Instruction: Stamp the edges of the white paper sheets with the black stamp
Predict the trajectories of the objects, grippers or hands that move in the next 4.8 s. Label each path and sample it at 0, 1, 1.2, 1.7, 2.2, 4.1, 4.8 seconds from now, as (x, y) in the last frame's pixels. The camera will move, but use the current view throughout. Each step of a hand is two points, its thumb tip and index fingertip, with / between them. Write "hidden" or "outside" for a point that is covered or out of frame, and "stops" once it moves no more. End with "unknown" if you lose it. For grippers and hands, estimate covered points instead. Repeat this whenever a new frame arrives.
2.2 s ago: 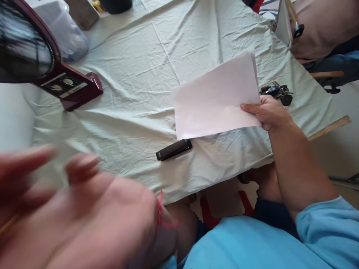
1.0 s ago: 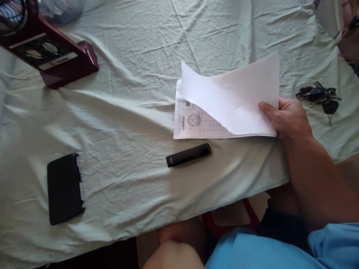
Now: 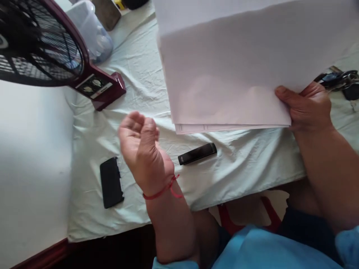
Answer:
stack of white paper sheets: (238, 64) (242, 67) (241, 72) (236, 79) (234, 86) (232, 89) (227, 110)
left hand: (160, 113)/(146, 111) (187, 112)/(174, 128) (178, 108)/(171, 132) (178, 109)/(174, 124) (186, 115)/(178, 118) (182, 119)/(168, 123) (175, 118)/(163, 117)
right hand: (269, 92)/(279, 84) (263, 88)/(272, 82) (262, 90)/(269, 84) (262, 94)/(266, 87) (263, 94)/(265, 91) unknown

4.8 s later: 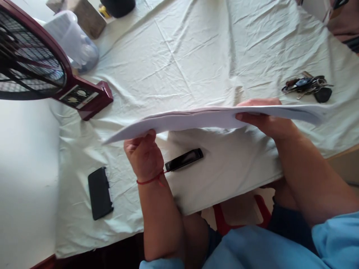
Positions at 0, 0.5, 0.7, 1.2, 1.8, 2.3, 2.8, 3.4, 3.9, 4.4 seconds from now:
stack of white paper sheets: (209, 118) (214, 117) (213, 99) (189, 111) (210, 83) (225, 99) (238, 104) (238, 107) (238, 87) (220, 98)
black stapler-like stamp: (184, 160) (184, 160) (184, 160) (184, 160) (184, 160) (184, 160) (187, 159) (190, 155) (187, 159) (187, 159)
left hand: (157, 128)/(146, 127) (164, 125)/(156, 128) (156, 121)/(155, 133) (161, 123)/(156, 125) (157, 119)/(161, 128) (182, 129)/(177, 133) (191, 141)/(187, 133) (182, 136)/(185, 139) (181, 128)/(182, 136) (179, 125)/(171, 139)
right hand: (230, 120)/(236, 114) (232, 113)/(238, 108) (236, 108)/(244, 95) (230, 122)/(232, 116) (243, 102)/(250, 93) (245, 108)/(250, 102) (258, 111)/(264, 107) (258, 111)/(265, 109) (258, 101)/(266, 95) (241, 103)/(246, 100)

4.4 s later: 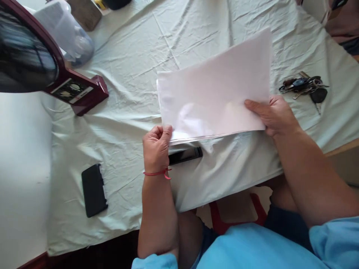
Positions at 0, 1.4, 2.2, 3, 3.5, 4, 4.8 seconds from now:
stack of white paper sheets: (218, 96) (219, 89) (217, 95) (221, 73) (209, 65) (203, 92) (204, 114)
left hand: (176, 122)/(168, 136) (167, 121)/(166, 137) (166, 121)/(164, 127) (155, 117)/(163, 124) (159, 120)/(154, 125) (157, 120)/(152, 124) (163, 128)/(153, 129)
right hand: (239, 101)/(244, 99) (242, 98)/(249, 93) (240, 100)/(248, 96) (247, 94)/(254, 91) (243, 99)/(251, 89) unknown

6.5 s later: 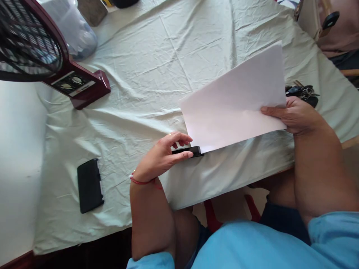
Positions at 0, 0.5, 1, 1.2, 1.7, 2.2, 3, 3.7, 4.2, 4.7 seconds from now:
stack of white paper sheets: (237, 105) (235, 105) (233, 100) (238, 92) (233, 84) (223, 97) (229, 83) (224, 83) (217, 75) (211, 101)
black stapler-like stamp: (186, 152) (184, 152) (188, 165) (185, 160) stops
left hand: (194, 151)/(192, 145) (192, 152)/(185, 153) (200, 161)/(190, 160) (188, 138)/(183, 141) (182, 125)/(175, 134) (178, 119)/(170, 135) (181, 124)/(174, 136) (166, 118)/(167, 133) (165, 115)/(162, 125) (168, 127)/(157, 126)
right hand: (256, 110)/(261, 109) (255, 111)/(260, 109) (252, 106)/(257, 103) (255, 105)/(260, 98) (253, 102)/(260, 96) (248, 101)/(253, 99) (257, 97)/(260, 93) (254, 100)/(257, 94) (253, 101)/(254, 95) (243, 115)/(250, 102)

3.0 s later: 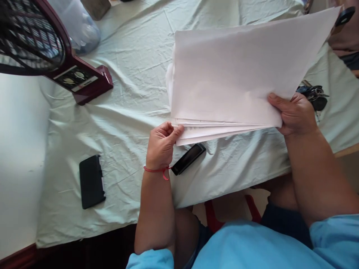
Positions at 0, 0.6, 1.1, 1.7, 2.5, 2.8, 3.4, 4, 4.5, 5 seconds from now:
stack of white paper sheets: (236, 81) (230, 81) (224, 72) (216, 99) (218, 99) (223, 89) (238, 99) (248, 101) (246, 107) (241, 105)
left hand: (185, 123)/(177, 135) (170, 116)/(170, 131) (168, 113)/(165, 123) (171, 125)/(160, 124) (176, 120)/(171, 120) (182, 123)/(176, 128) (186, 134)/(182, 123) (199, 150)/(197, 144) (197, 151)/(197, 148) (199, 150)/(200, 149)
right hand: (264, 96)/(267, 92) (261, 99)/(263, 93) (260, 100)/(260, 95) (248, 114)/(256, 101) (245, 112)/(253, 95) (248, 108)/(254, 103) (258, 113)/(262, 108) (271, 114)/(276, 110) (268, 114)/(272, 110) (263, 115)/(267, 110)

